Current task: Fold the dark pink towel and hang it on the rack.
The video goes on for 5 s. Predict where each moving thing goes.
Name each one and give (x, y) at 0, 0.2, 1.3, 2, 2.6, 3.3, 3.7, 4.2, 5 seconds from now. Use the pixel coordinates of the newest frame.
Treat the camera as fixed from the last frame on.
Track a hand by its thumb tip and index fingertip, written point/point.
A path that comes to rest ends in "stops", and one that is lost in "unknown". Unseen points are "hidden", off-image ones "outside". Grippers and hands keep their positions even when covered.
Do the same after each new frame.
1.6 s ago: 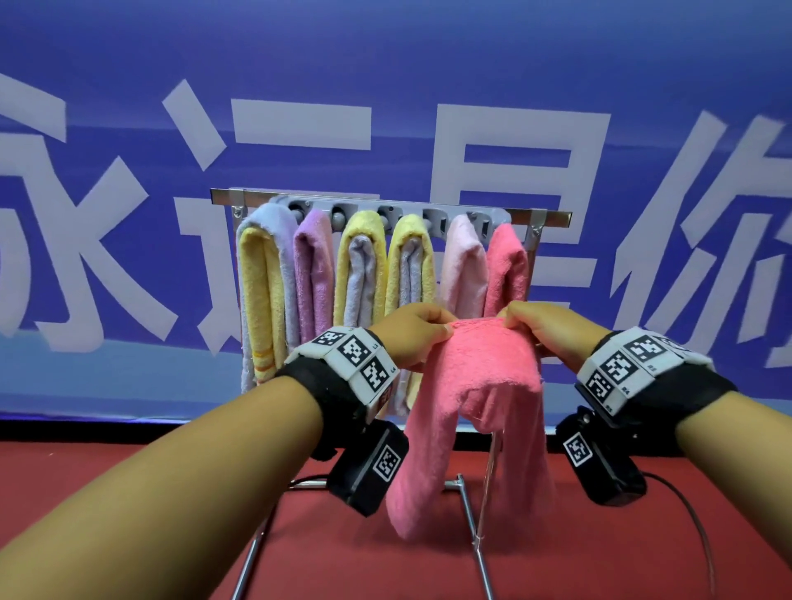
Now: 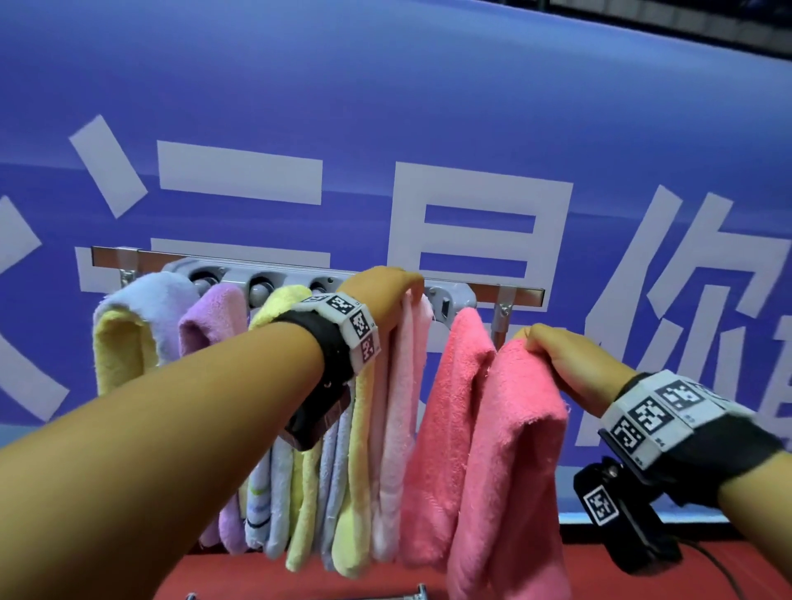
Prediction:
dark pink towel: (514, 458) (511, 455) (465, 423) (464, 419) (453, 417) (451, 426) (449, 425) (460, 396) (464, 419)
light pink towel: (400, 414) (404, 407) (398, 419) (398, 419) (406, 401) (403, 413) (402, 412) (402, 394) (400, 410)
left hand: (396, 299)/(413, 298) (406, 291)/(425, 285) (434, 293)/(447, 297) (457, 307)/(456, 312) (442, 305)/(444, 295) (413, 365)/(419, 372) (395, 386)/(397, 394) (402, 392)/(407, 369) (399, 382)/(395, 370)
right hand: (523, 341)/(509, 354) (521, 343)/(505, 357) (499, 312)/(484, 312) (484, 319)/(480, 314) (496, 311)/(498, 306) (448, 339)/(484, 300) (457, 378)/(449, 345) (415, 381)/(429, 340) (460, 483)/(445, 427)

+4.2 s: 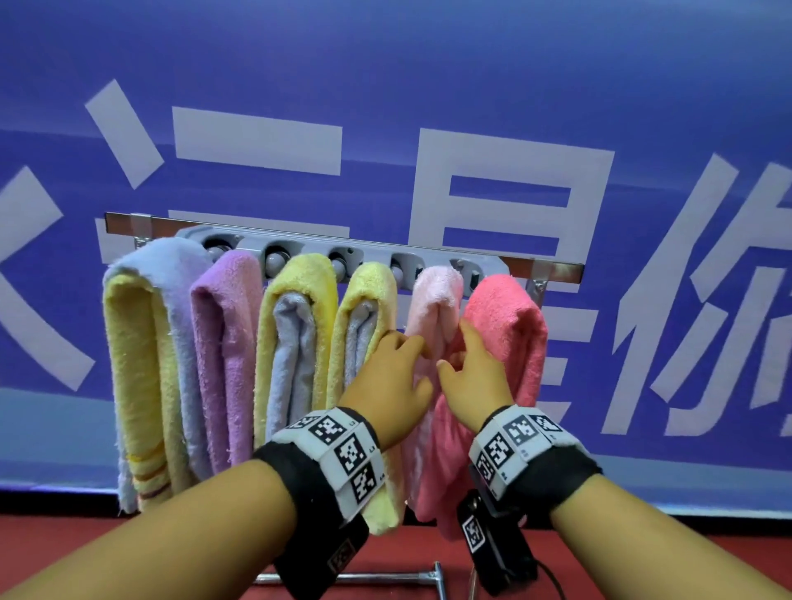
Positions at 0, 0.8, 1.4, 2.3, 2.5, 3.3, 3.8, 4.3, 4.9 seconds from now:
dark pink towel: (489, 377) (492, 402) (499, 399) (496, 408) (500, 403) (491, 402) (489, 388) stops
light pink towel: (429, 371) (426, 389) (428, 384) (433, 339) (433, 339) (433, 339) (433, 339) (421, 369) (427, 409)
left hand: (427, 371)/(433, 346) (424, 359)/(419, 347) (422, 388)/(418, 400) (511, 362)/(489, 336) (472, 352)/(486, 325) (463, 446)/(469, 425) (445, 463)/(443, 446) (411, 469)/(417, 452) (456, 499)/(454, 484)
right hand: (441, 359)/(457, 316) (487, 469)/(472, 410) (521, 447)/(502, 416) (518, 367)/(542, 330) (537, 358)/(524, 363) (505, 414)/(511, 380) (455, 434)/(493, 408) (506, 443)/(516, 422) (467, 466)/(475, 455)

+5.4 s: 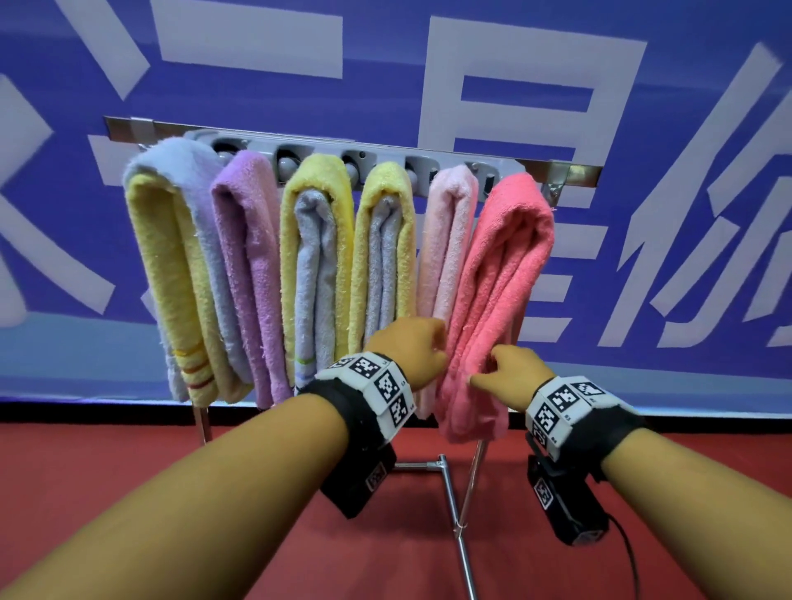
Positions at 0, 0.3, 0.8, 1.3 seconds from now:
left hand: (438, 348)/(444, 345) (394, 357)/(402, 356) (442, 336)/(441, 323) (487, 276)/(478, 286)
right hand: (468, 375)/(478, 376) (488, 372)/(481, 384) (530, 302)/(543, 279) (546, 326)/(539, 339)

